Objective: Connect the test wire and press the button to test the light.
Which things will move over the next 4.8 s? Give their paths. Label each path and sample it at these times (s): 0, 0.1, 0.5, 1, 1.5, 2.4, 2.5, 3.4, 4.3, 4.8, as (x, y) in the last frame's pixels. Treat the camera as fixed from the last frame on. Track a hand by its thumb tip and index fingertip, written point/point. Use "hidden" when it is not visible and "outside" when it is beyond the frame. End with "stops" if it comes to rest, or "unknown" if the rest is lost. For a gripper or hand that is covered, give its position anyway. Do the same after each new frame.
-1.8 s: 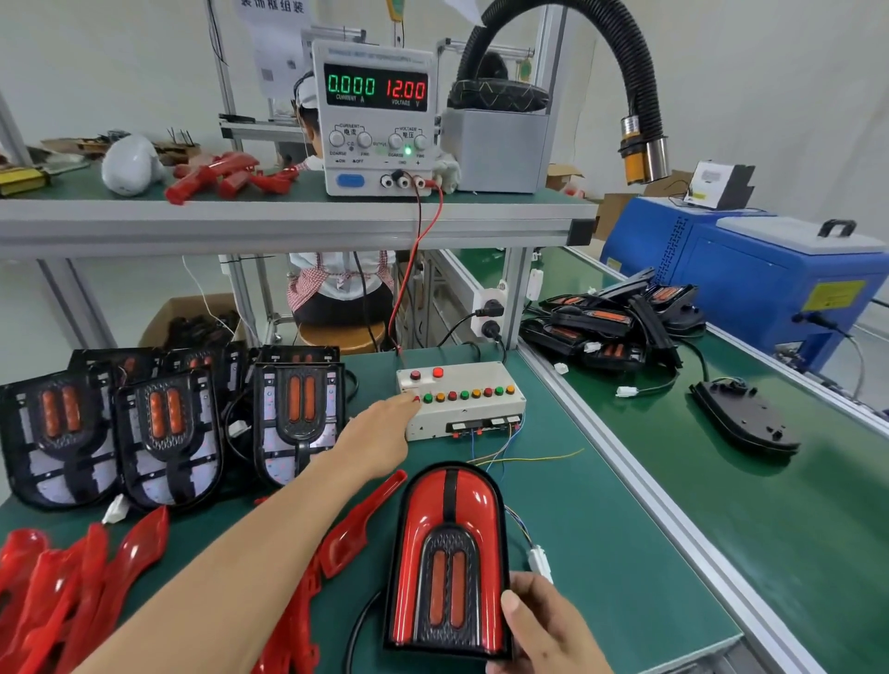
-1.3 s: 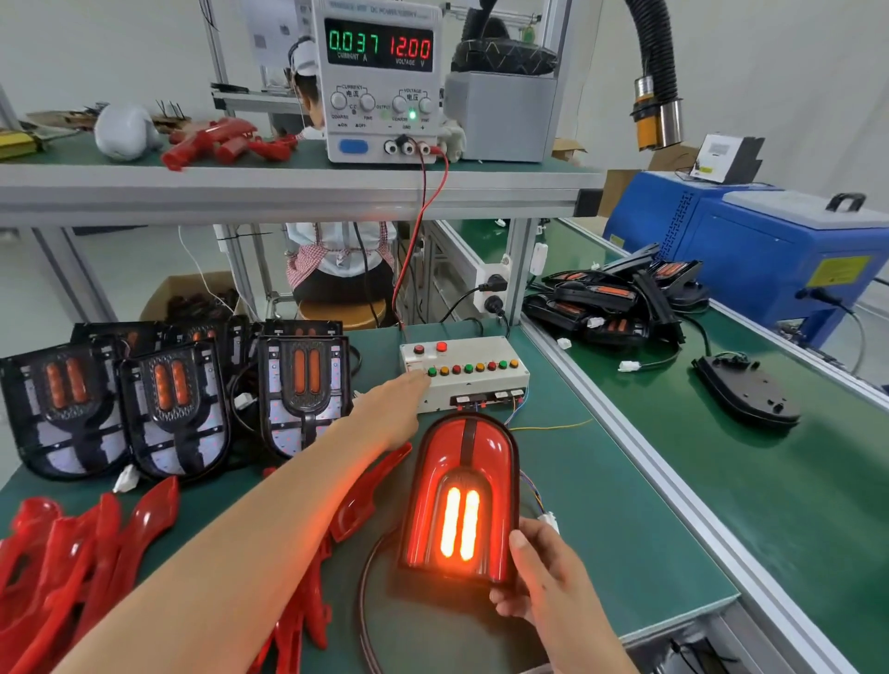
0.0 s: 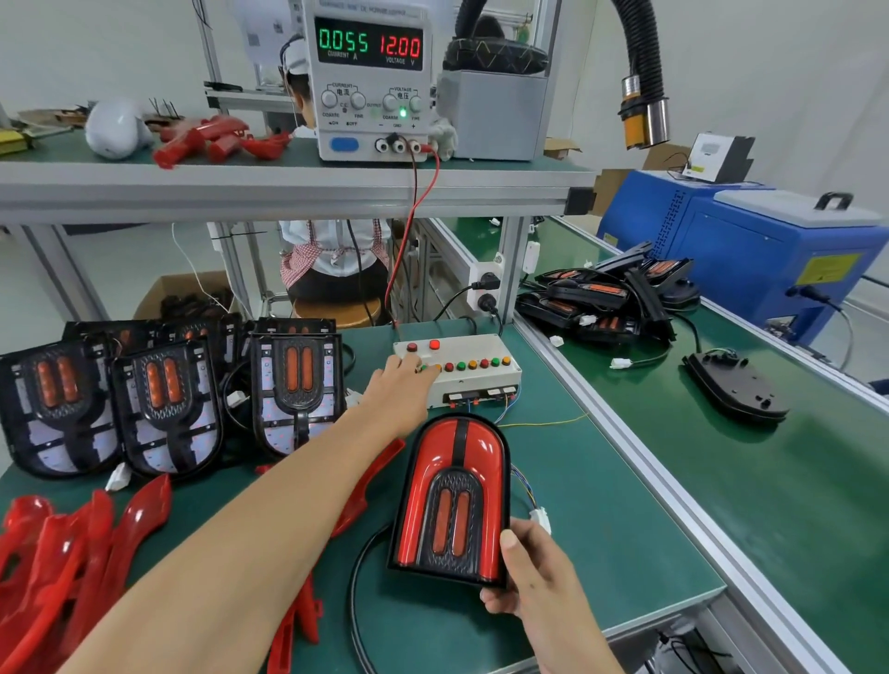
red and black tail light: (453, 500) (452, 501) (453, 500) (454, 499) (458, 500) (460, 499) (460, 500) (452, 511) (472, 504) (484, 487)
test wires with white connector: (539, 517) (539, 517) (539, 517) (539, 517) (539, 517) (539, 517) (539, 517) (539, 517) (571, 513) (587, 507)
left hand: (410, 400)/(432, 361) (413, 400)/(434, 362) (417, 395)/(436, 361) (411, 391)/(434, 364) (442, 380)/(469, 352) (466, 388)/(498, 362) (465, 386)/(500, 360) (504, 430)/(487, 422) (567, 405)/(555, 417) (471, 364)/(482, 374)
right hand: (500, 536)/(487, 534) (500, 536)/(487, 534) (500, 537)/(488, 533) (501, 536)/(487, 533) (503, 536)/(492, 533) (502, 536)/(489, 534) (502, 536)/(490, 533) (498, 539)/(485, 540) (517, 522)/(506, 521) (530, 517)/(517, 517)

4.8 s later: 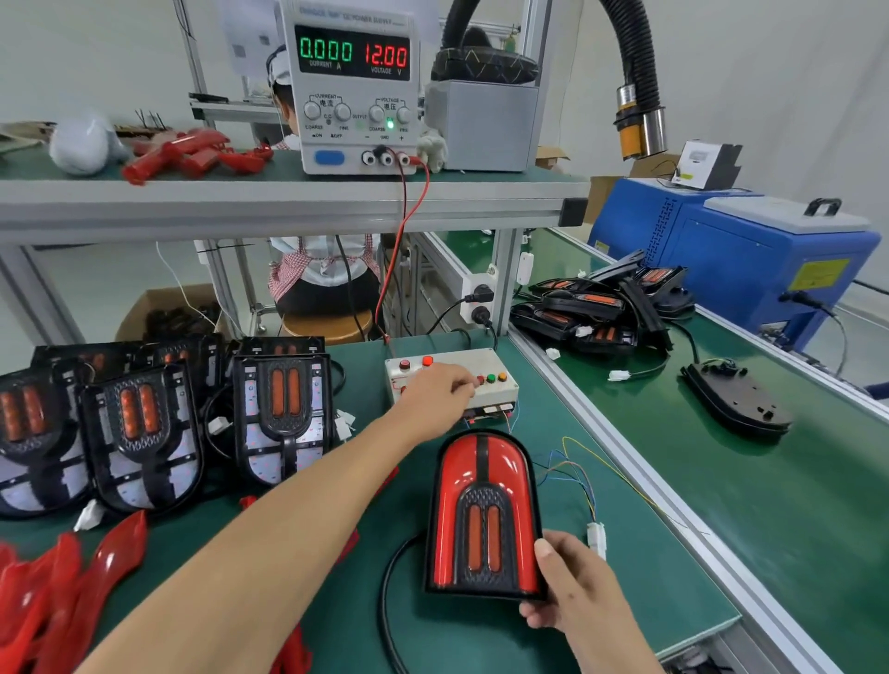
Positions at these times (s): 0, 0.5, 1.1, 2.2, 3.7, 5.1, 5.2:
red and black tail light: (483, 516) (471, 528) (472, 523) (472, 528) (467, 539) stops
test wires with white connector: (596, 535) (596, 535) (596, 535) (596, 535) (591, 511) (582, 496) (584, 501)
left hand: (467, 383)/(478, 392) (460, 401)/(493, 396) (472, 401)/(491, 393) (462, 393)/(472, 401) (569, 495)/(558, 515) (569, 481)/(599, 502) (563, 484)/(598, 507)
right hand: (533, 548)/(519, 549) (523, 558)/(506, 559) (524, 557)/(510, 552) (525, 556)/(508, 556) (589, 525)/(592, 550) (581, 505)/(587, 525) (583, 511)/(588, 526)

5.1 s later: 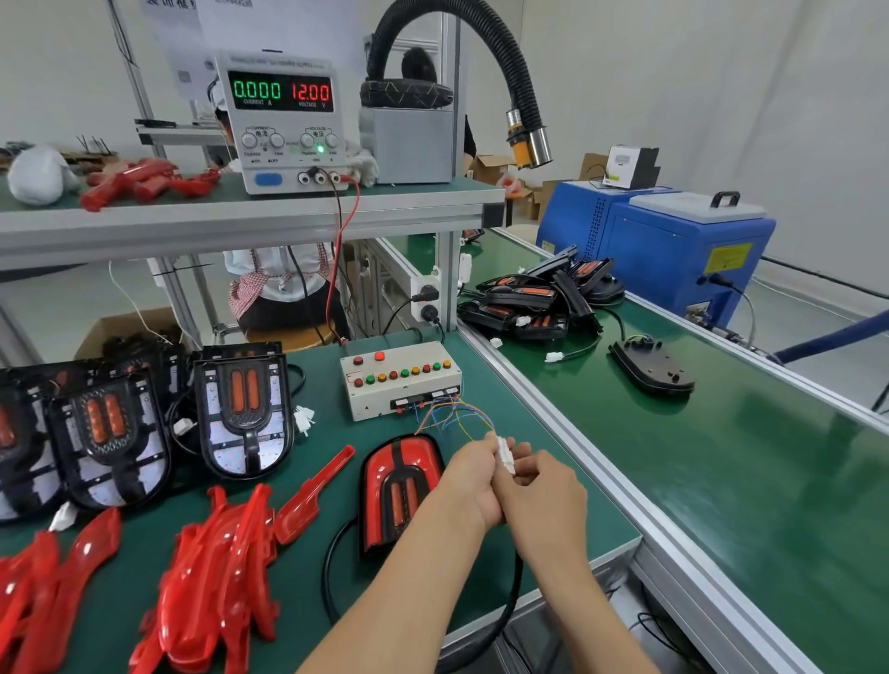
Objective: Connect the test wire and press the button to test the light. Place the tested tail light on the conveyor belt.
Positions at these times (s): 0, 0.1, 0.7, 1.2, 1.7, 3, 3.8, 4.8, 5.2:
red and black tail light: (401, 486) (401, 486) (401, 486) (405, 488) (349, 473) (262, 443) (363, 436) (529, 439) (640, 429)
test wires with white connector: (503, 449) (506, 454) (489, 465) (476, 475) stops
left hand: (495, 440)/(516, 451) (491, 443)/(517, 456) (371, 492)/(368, 489) (378, 498)/(358, 509) (309, 448)/(315, 491) (215, 439)/(259, 433) (306, 426)/(349, 420) (519, 405)/(528, 413) (591, 398)/(609, 422)
right hand: (500, 454)/(507, 471) (502, 459)/(508, 472) (457, 482)/(465, 487) (439, 488)/(448, 474) (421, 455)/(413, 455) (424, 465)/(390, 437) (373, 580)/(361, 587) (586, 456)/(547, 482) (673, 455)/(639, 471)

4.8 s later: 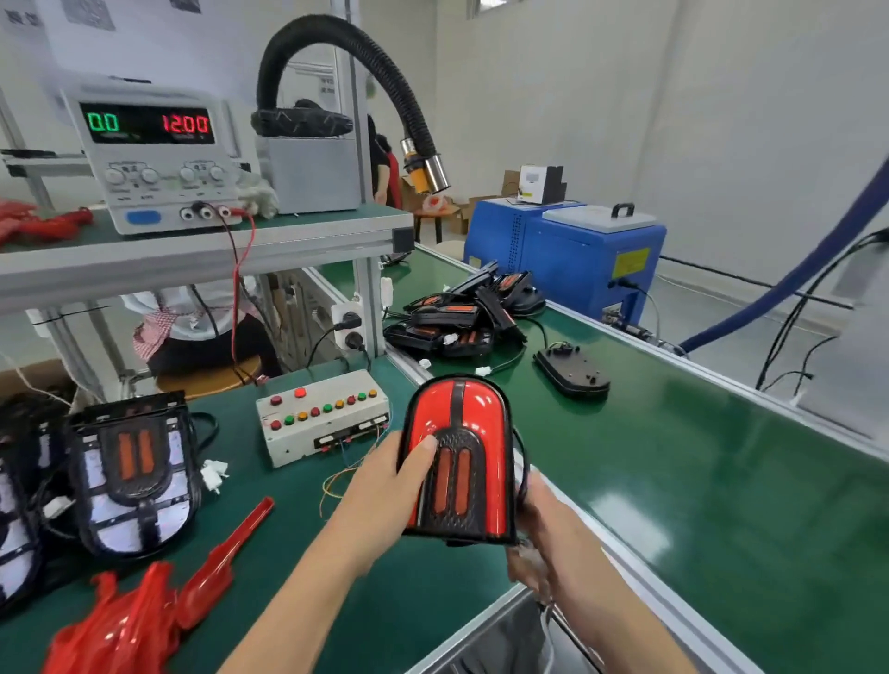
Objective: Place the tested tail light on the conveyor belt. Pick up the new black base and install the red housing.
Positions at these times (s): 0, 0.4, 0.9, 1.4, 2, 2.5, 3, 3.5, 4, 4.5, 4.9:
red and black tail light: (457, 461) (566, 434) (586, 436) (586, 441) stops
black tail light base: (135, 477) (135, 477) (135, 477) (135, 477) (135, 477) (135, 477) (135, 477) (140, 477) (151, 441) (291, 561) (281, 604)
left hand: (432, 434)/(444, 439) (510, 413)/(528, 435) (558, 462)/(578, 450) (558, 467)/(572, 463) (464, 478)/(467, 453) (238, 540)/(262, 524) (68, 530)/(42, 512) (95, 520)/(88, 539) (89, 466)/(89, 494) (261, 506)/(262, 528) (256, 548)/(243, 585)
right hand: (502, 477)/(468, 508) (588, 460)/(560, 479) (602, 449)/(587, 463) (610, 453)/(615, 486) (580, 465)/(589, 454) (269, 578)/(259, 590) (191, 475)/(199, 473) (171, 448)/(184, 455) (203, 407)/(204, 427) (310, 591)/(309, 589) (300, 633)/(308, 635)

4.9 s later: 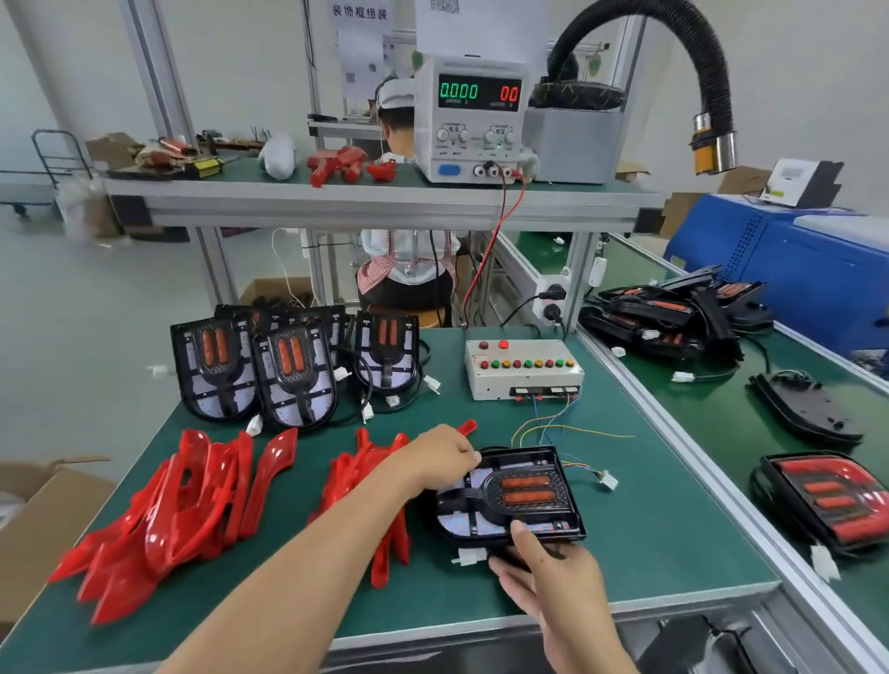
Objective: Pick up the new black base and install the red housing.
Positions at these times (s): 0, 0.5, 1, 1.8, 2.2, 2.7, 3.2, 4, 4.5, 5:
curved red housing piece: (464, 429) (464, 429) (464, 429) (521, 409) (513, 480) (483, 517) (487, 509) (496, 510) (500, 516) (492, 508)
left hand: (475, 452)/(461, 476) (452, 437)/(452, 445) (428, 423)/(407, 431) (503, 410)/(501, 404) (490, 455)/(488, 466) (433, 553)/(425, 579) (448, 549)/(451, 559) (453, 503)/(469, 515) (466, 504)/(464, 503) (458, 497)/(465, 500)
right hand: (510, 528)/(510, 534) (499, 534)/(498, 554) (505, 572)/(517, 608) (577, 492)/(573, 496) (513, 488)/(518, 488) (510, 533)/(512, 521) (521, 525)/(521, 515) (536, 531)/(529, 520) (543, 543)/(537, 527) (539, 534)/(533, 520)

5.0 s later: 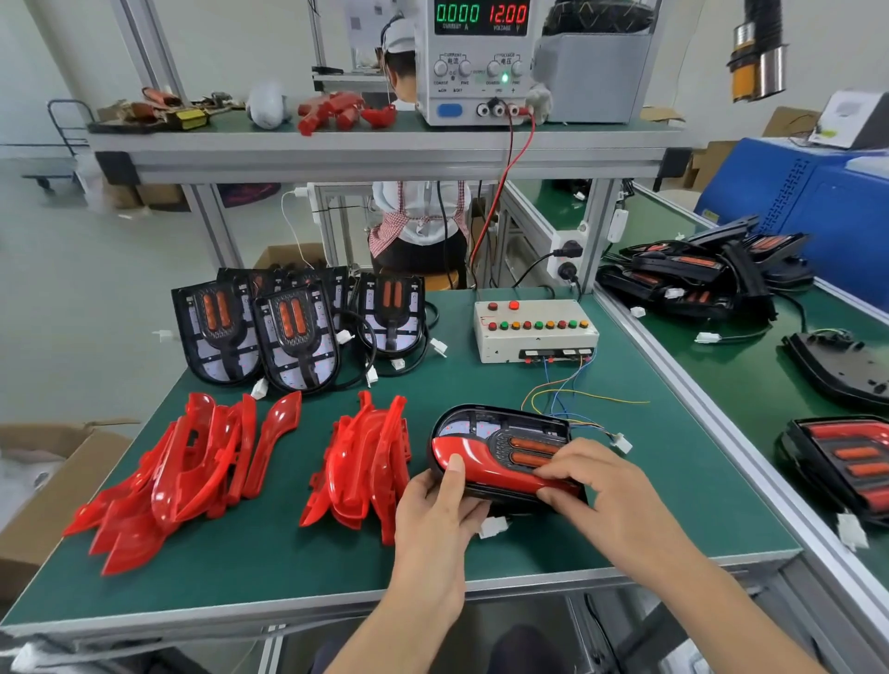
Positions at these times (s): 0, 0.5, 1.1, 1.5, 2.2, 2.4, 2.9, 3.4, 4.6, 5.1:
black tail light base: (503, 453) (502, 452) (502, 453) (502, 454) (499, 439) (496, 442) (493, 441) (491, 436) (499, 437) (506, 438)
left hand: (458, 460)/(466, 463) (460, 462)/(469, 463) (493, 471)/(475, 469) (485, 475)/(470, 472) (480, 467)/(469, 453) (479, 473)/(468, 456) (484, 467)/(469, 451) (448, 442)/(465, 442) (460, 442)/(473, 437) (480, 451)/(480, 437)
right hand: (542, 498)/(535, 484) (537, 502)/(531, 488) (543, 511)/(552, 497) (559, 494)/(562, 486) (566, 466)/(539, 458) (559, 468)/(535, 457) (560, 468)/(534, 457) (558, 475)/(530, 468) (564, 484)/(539, 470) (555, 497)/(541, 478)

